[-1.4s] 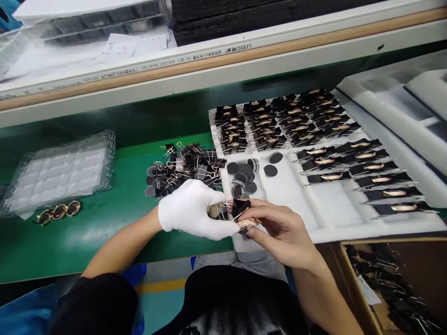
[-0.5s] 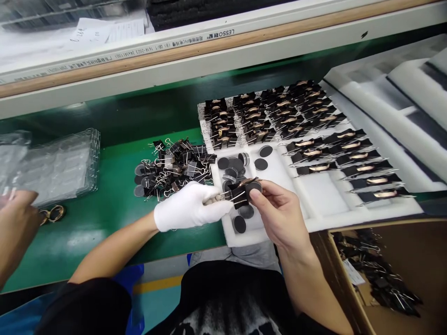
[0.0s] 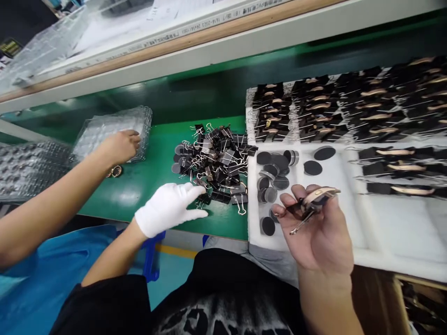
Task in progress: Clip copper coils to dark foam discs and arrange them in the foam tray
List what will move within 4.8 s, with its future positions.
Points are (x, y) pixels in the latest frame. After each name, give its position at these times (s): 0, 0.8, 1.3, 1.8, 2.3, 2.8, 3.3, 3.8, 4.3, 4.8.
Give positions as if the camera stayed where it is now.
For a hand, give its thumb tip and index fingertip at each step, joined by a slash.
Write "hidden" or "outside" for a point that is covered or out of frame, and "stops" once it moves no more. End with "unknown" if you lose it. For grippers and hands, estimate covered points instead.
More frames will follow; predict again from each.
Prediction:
copper ring with dark foam disc: (320, 195) (267, 234) (277, 234) (290, 222) (288, 221) (286, 212) (284, 212) (307, 209) (446, 219) (413, 193)
black binder clip: (307, 208) hidden hidden (309, 237) (301, 234) (313, 229) (327, 223) (342, 216) outside hidden
black binder clip: (203, 198) (250, 213) (269, 212) (273, 210) (274, 212) (270, 203) (270, 208) (287, 205) (402, 216) (381, 191)
left hand: (204, 209)/(198, 193) (234, 222)/(228, 208) (259, 216)/(253, 191) (252, 197)/(256, 188) (260, 202)/(262, 197) (253, 176)/(260, 186) (266, 201)/(254, 219) (279, 198)/(272, 205) (276, 213)/(286, 189) (265, 210)/(274, 194)
right hand: (332, 192)/(311, 193) (256, 231)/(246, 225) (264, 228)/(257, 219) (270, 220)/(265, 211) (264, 219)/(259, 212) (284, 210)/(282, 194) (290, 212)/(278, 205) (308, 233)/(357, 187) (439, 227)/(425, 213) (417, 198)/(408, 194)

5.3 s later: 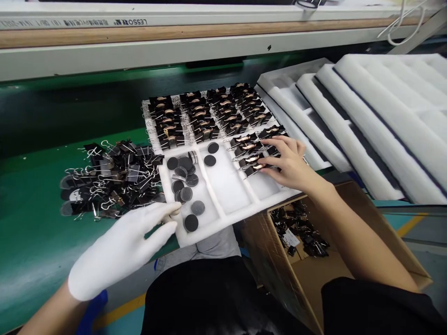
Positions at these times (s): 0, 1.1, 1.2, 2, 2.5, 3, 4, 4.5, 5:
copper ring with dark foam disc: (257, 166) hidden hidden hidden (252, 174) stops
copper ring: outside outside outside (57, 214) (84, 213) (137, 216) (180, 217) (185, 215) (182, 222)
dark foam disc: (191, 222) (191, 222) (191, 222) (187, 215) (138, 204) (143, 215) (184, 217) (189, 215) (186, 221)
left hand: (174, 226)/(184, 206) outside outside (71, 220)/(60, 204) (91, 221)/(77, 206) (145, 218)/(136, 205) (128, 208)/(132, 215) (154, 235)/(143, 228) (130, 212)/(114, 231)
right hand: (261, 166)/(259, 165) (200, 224)/(174, 223) (200, 225)/(177, 226) (182, 222)/(185, 211) (144, 212)/(135, 211) (140, 216)/(132, 200) (183, 215)/(178, 210) (187, 213)/(184, 207) (183, 220)/(179, 215)

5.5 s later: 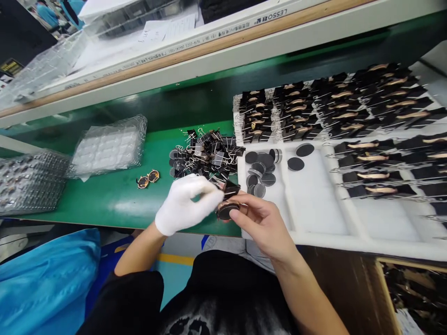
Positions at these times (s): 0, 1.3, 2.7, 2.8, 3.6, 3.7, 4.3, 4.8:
copper ring: (228, 210) (262, 186) (273, 199) (267, 200) (241, 228) (242, 229) (256, 216) (252, 216)
dark foam disc: (228, 212) (261, 188) (276, 200) (269, 201) (243, 230) (243, 230) (257, 218) (252, 219)
black binder clip: (230, 190) (242, 196) (264, 217) (260, 217) (258, 231) (259, 231) (273, 222) (267, 222)
black binder clip: hidden hidden (215, 195) (214, 196) (236, 207) (237, 208) (234, 213) (236, 214)
left hand: (217, 190)/(208, 199) (231, 205)/(216, 218) (214, 199)/(206, 190) (213, 199)/(203, 195) (229, 221)/(223, 205) (233, 225)/(225, 205) (222, 215)/(215, 213) (227, 217)/(219, 214)
right hand: (229, 213)/(227, 205) (262, 185)/(257, 186) (277, 194)/(268, 198) (269, 197)/(261, 200) (235, 227)/(228, 223) (236, 227)/(229, 222) (253, 219)/(247, 213) (246, 222)/(238, 204)

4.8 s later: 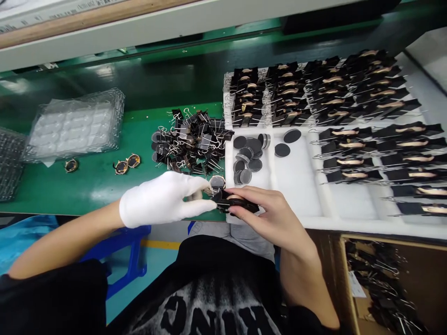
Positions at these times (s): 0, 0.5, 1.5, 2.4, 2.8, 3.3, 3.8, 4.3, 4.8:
copper ring: (237, 201) (243, 212) (358, 189) hidden hidden (361, 195) stops
copper ring: (122, 167) (122, 167) hidden (124, 169) (129, 172) (183, 175) (219, 201) (234, 193) (233, 190)
dark foam disc: (237, 204) (246, 212) (360, 191) hidden hidden hidden hidden hidden hidden
dark foam disc: hidden hidden (253, 193) (253, 193) (257, 195) (205, 186) (217, 202) (233, 195) (232, 192)
black binder clip: (251, 207) (268, 221) (398, 190) hidden hidden hidden (382, 195) stops
black binder clip: (221, 199) (227, 204) (336, 188) hidden hidden (339, 194) stops
right hand: (231, 207)/(223, 190) (254, 196)/(244, 204) (376, 191)/(364, 186) (254, 198)/(250, 182) (253, 201)/(255, 192) (204, 187)/(207, 181) (221, 204)/(217, 190) (230, 198)/(233, 186) (227, 192)/(229, 181)

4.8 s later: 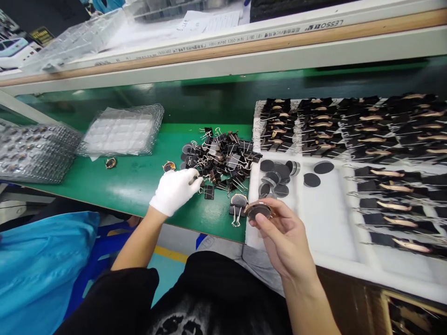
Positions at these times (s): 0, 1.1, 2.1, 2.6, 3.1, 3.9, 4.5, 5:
copper ring: (259, 211) (263, 221) (274, 203) (275, 203) (266, 207) (259, 228) (273, 223) (266, 224)
dark foam disc: (259, 213) (262, 222) (273, 205) (274, 206) (266, 209) (259, 232) (272, 226) (265, 227)
black binder clip: (199, 177) (250, 205) (256, 211) (257, 211) (260, 225) (279, 227) (293, 228) (285, 228)
black binder clip: hidden hidden hidden hidden hidden (248, 210) (246, 220) (247, 224)
left hand: (199, 179)/(194, 180) (243, 218)/(218, 212) (245, 219)/(225, 221) (233, 214)/(223, 218) (201, 169)/(190, 183) (242, 225)/(232, 206) (233, 225)/(212, 217) (235, 237)/(207, 223)
right hand: (256, 213)/(257, 202) (258, 224)/(257, 212) (270, 204)/(270, 195) (273, 207)/(278, 190) (265, 208)/(257, 202) (251, 232)/(251, 223) (267, 227)/(264, 220) (263, 228)/(254, 221)

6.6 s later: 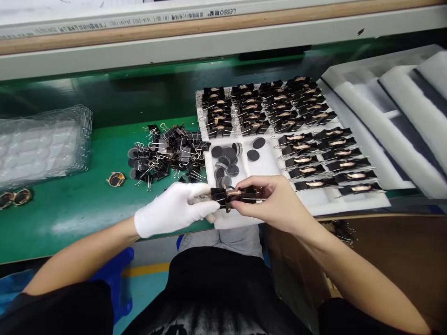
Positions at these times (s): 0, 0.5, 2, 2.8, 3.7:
copper ring: (22, 196) (22, 196) hidden (92, 189) (130, 164)
dark foam disc: hidden hidden (231, 172) (229, 177) (204, 179)
black binder clip: (219, 196) (227, 192) hidden hidden hidden
left hand: (219, 204)/(222, 204) (227, 199)/(224, 204) (21, 174)/(54, 178) (79, 185)/(80, 181) (139, 173)/(138, 160)
right hand: (232, 204)/(231, 195) (238, 201)/(235, 192) (241, 196)/(233, 183) (231, 174)/(226, 173) (207, 185)/(202, 175)

